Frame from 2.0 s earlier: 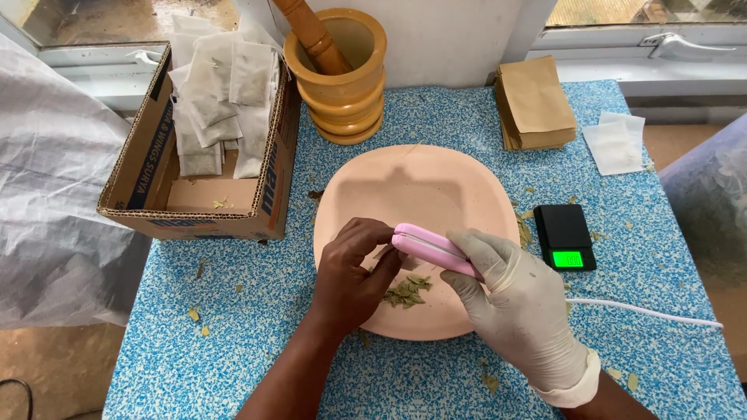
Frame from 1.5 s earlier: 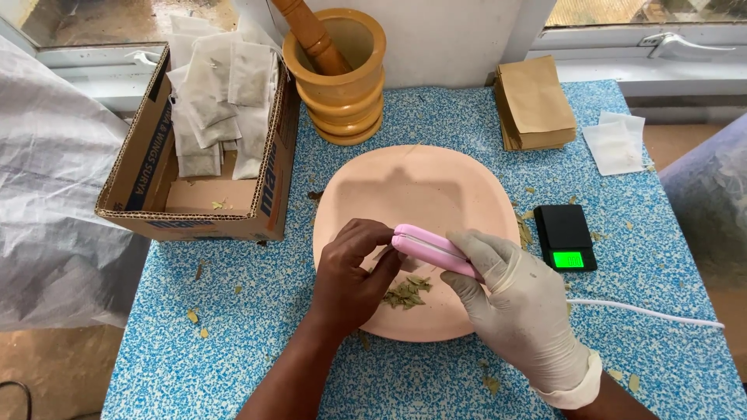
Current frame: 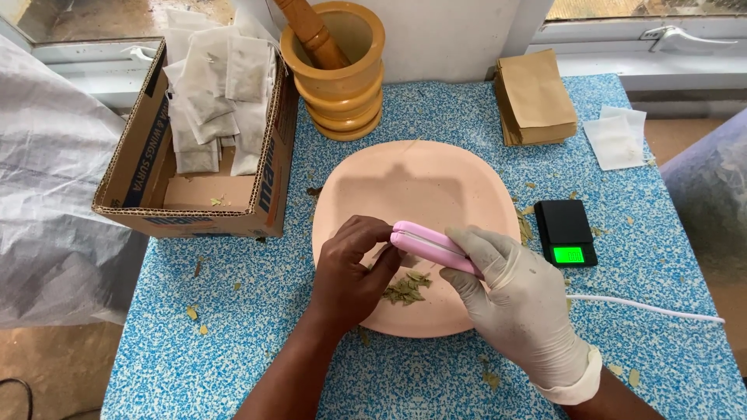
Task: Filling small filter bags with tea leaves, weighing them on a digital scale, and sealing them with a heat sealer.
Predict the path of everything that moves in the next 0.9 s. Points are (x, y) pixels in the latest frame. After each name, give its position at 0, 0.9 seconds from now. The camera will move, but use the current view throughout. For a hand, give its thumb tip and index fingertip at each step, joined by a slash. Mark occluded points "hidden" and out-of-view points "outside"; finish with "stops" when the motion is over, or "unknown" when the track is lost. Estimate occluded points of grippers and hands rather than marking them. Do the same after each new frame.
pink heat sealer: (434, 246) (624, 178)
filled white tea filter bag: (407, 258) (351, 280)
left hand: (402, 248)/(406, 236) (339, 281)/(349, 278)
right hand: (448, 268)/(452, 230) (621, 199)/(648, 167)

